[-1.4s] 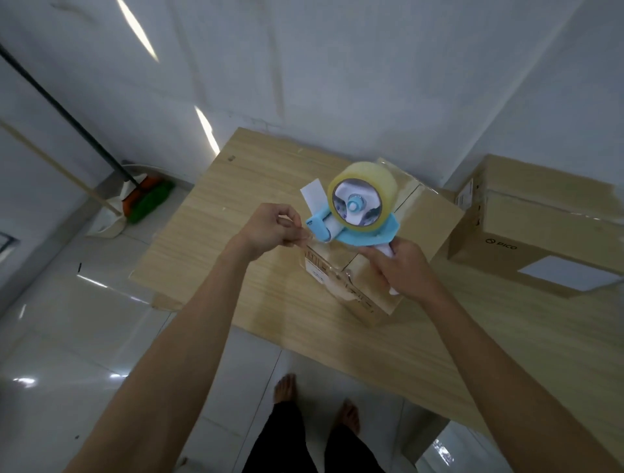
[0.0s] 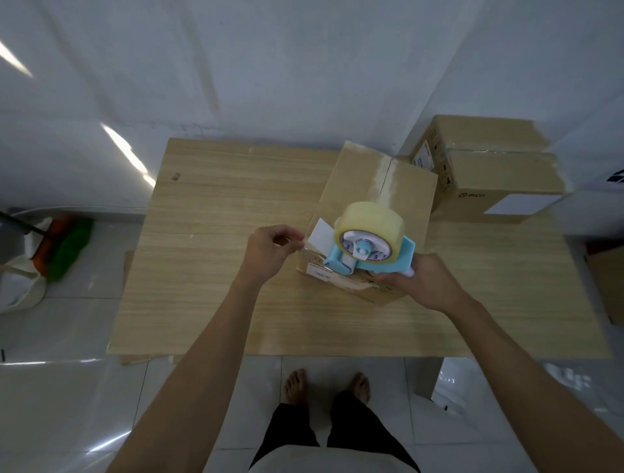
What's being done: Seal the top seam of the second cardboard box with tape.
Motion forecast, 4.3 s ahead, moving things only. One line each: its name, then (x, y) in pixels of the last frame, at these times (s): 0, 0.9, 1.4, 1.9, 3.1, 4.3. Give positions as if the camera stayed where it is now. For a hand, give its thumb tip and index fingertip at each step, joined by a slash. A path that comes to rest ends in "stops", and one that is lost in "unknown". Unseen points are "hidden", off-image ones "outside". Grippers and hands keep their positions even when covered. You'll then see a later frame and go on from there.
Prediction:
blue and white tape dispenser with tape roll: (367, 246) (459, 293) (463, 296) (460, 303) (481, 269) (458, 268)
left hand: (301, 245)/(301, 238) (317, 247)/(320, 238) (383, 266)/(362, 230) (386, 267)/(365, 229) (377, 262)/(361, 232) (325, 268)/(334, 236)
right hand: (378, 276)/(381, 269) (469, 326)/(479, 310) (468, 326)/(469, 314) (468, 328)/(469, 317) (464, 279)/(451, 297) (390, 272)/(396, 247)

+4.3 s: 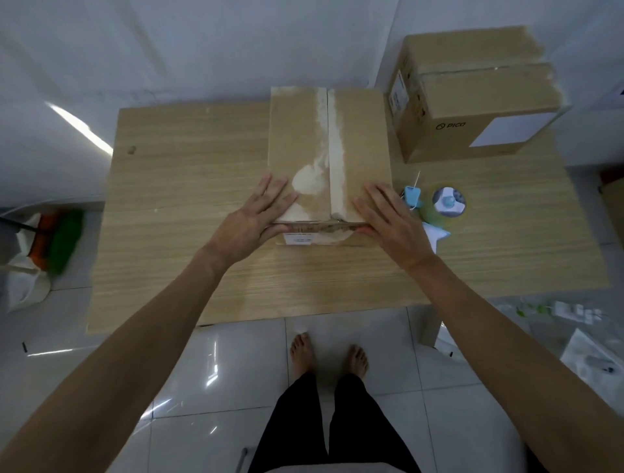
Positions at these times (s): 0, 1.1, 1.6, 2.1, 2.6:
cardboard box with torn white patches: (329, 164) (328, 154) (328, 149) (322, 155) (330, 100)
left hand: (285, 224)/(291, 189) (280, 210)/(273, 196) (267, 203)/(268, 191) (291, 168)/(256, 162) (281, 97)/(267, 92)
right hand: (359, 221)/(362, 193) (382, 217)/(389, 210) (378, 219)/(391, 220) (372, 159)/(385, 135) (382, 133)/(373, 109)

